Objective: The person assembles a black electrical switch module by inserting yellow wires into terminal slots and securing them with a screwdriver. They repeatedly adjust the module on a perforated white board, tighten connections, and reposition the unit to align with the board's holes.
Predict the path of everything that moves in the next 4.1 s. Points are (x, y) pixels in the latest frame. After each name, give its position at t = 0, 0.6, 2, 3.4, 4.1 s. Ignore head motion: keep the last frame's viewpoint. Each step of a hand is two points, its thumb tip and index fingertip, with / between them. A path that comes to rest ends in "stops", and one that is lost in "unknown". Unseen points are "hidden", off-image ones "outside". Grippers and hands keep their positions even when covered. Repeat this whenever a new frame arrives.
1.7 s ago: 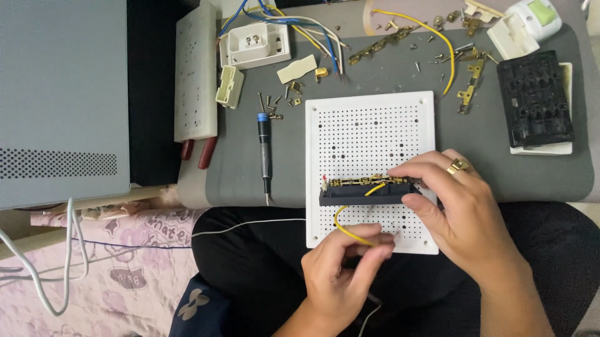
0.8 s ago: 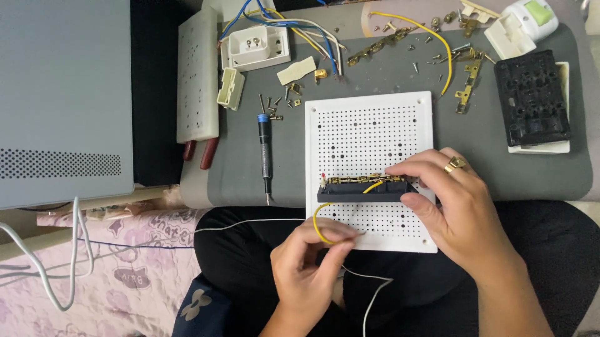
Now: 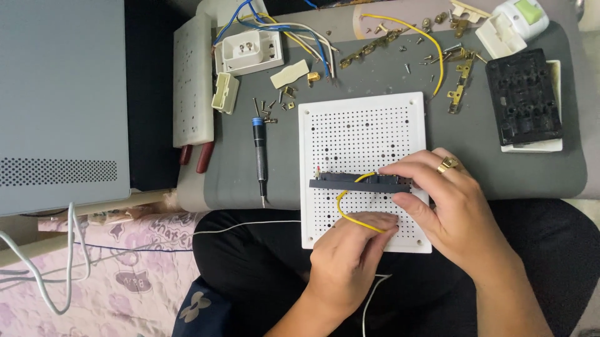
yellow wire lead of the switch module: (345, 215) (351, 208) (351, 202) (331, 199) (341, 200)
left hand: (392, 228)/(389, 227) (393, 222)/(396, 222) (395, 219)/(394, 216) (388, 212)/(378, 210) (397, 215)/(392, 213)
right hand: (394, 192)/(385, 171) (400, 194)/(384, 164) (402, 191)/(393, 156) (407, 221)/(419, 228) (446, 76)/(444, 81)

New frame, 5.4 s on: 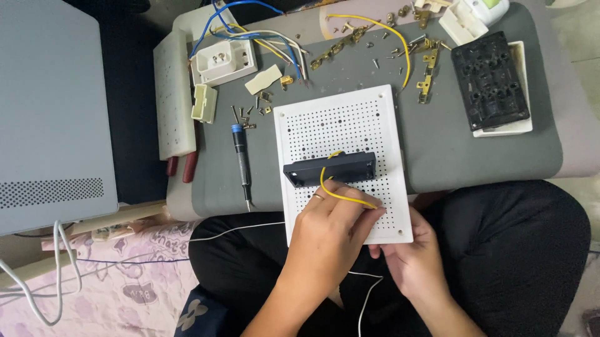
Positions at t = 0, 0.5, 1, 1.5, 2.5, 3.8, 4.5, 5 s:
black switch module with brass terminals: (330, 169) (330, 169) (334, 182) (335, 195) (334, 199) (342, 187) (339, 199) (337, 197)
yellow wire lead of the switch module: (332, 194) (332, 202) (356, 209) (356, 209) (356, 209) (356, 209) (362, 263) (352, 261)
left hand: (378, 208)/(372, 208) (376, 213)/(370, 212) (313, 181)/(308, 171) (323, 228)/(314, 183) (321, 221)/(319, 189) (340, 168)/(319, 115) (321, 227)/(325, 178) (320, 224)/(323, 175)
right hand: (380, 226)/(380, 213) (365, 230)/(371, 230) (373, 211)/(369, 203) (374, 211)/(370, 209) (381, 229)/(374, 236) (380, 232)/(371, 243) (370, 221)/(369, 231) (367, 220)/(369, 205)

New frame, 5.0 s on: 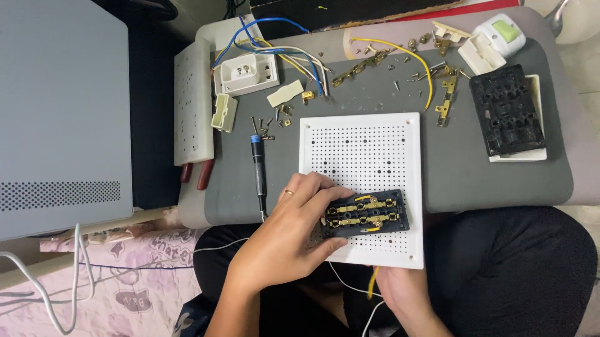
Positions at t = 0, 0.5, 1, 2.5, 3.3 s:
black switch module with brass terminals: (364, 214) (355, 207) (356, 203) (359, 196) (359, 207)
yellow wire lead of the switch module: (372, 279) (369, 226) (369, 226) (349, 232) (334, 247)
left hand: (345, 241)/(351, 192) (338, 228)/(344, 187) (330, 219)/(327, 190) (345, 260)/(363, 269) (304, 234)/(303, 234)
right hand: (381, 238)/(382, 222) (405, 242)/(416, 220) (377, 222)/(371, 184) (392, 204)/(376, 176) (390, 217)/(377, 193)

